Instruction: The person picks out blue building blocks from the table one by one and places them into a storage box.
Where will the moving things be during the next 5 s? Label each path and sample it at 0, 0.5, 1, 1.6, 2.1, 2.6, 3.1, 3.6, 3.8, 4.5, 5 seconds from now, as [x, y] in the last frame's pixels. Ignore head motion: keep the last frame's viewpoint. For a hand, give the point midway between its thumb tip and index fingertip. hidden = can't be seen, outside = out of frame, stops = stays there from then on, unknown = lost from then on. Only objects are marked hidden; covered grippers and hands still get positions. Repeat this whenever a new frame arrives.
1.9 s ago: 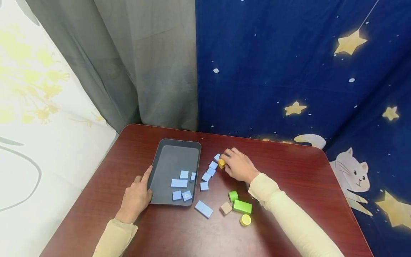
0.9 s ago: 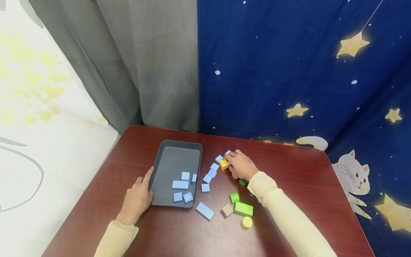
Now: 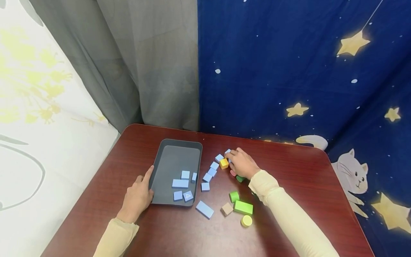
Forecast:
small light blue block: [229, 160] [222, 157] hidden hidden hidden hidden hidden hidden [190, 171] stops
right hand: [223, 160] [217, 158] [201, 158] [185, 166] [183, 167] [179, 172] [179, 172] [180, 171] [184, 167] [214, 151] [219, 154]

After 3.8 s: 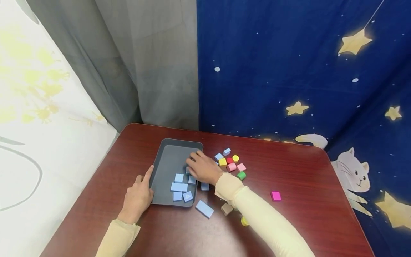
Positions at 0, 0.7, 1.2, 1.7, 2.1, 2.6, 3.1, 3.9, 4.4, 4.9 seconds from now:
right hand: [183, 166] [214, 151] [218, 153] [219, 154] [220, 153] [222, 152] [212, 152] [186, 160] stops

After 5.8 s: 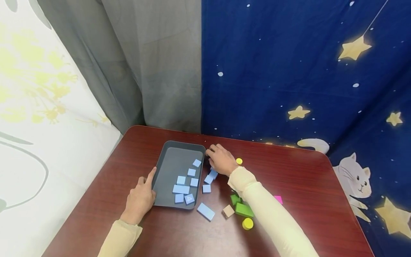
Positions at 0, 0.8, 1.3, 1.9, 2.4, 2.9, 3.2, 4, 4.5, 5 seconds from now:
small light blue block: hidden hidden [218, 162] hidden hidden hidden hidden hidden [181, 172] [183, 170]
right hand: [204, 157] [213, 161] [213, 161] [212, 159] [200, 158] [185, 164] [178, 167] [175, 173] [176, 173] [189, 163]

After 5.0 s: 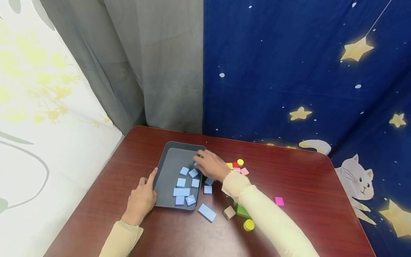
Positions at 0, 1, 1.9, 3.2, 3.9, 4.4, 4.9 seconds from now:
right hand: [190, 164] [210, 168] [208, 172] [197, 165] [184, 177] [179, 180] [178, 182]

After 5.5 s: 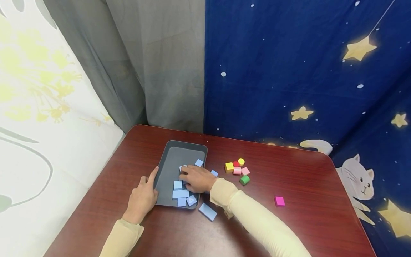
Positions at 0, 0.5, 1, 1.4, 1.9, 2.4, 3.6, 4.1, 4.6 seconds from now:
right hand: [179, 183] [179, 183] [184, 177] [194, 174] [203, 179] [206, 180] [207, 176] [199, 175] [192, 183]

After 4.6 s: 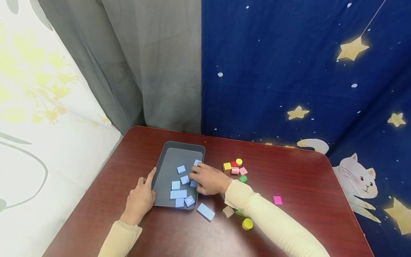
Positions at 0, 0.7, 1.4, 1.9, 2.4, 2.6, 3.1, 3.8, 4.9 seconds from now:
right hand: [190, 183] [179, 192] [178, 188] [178, 186] [195, 179] [197, 181] [199, 182] [199, 185] [202, 178]

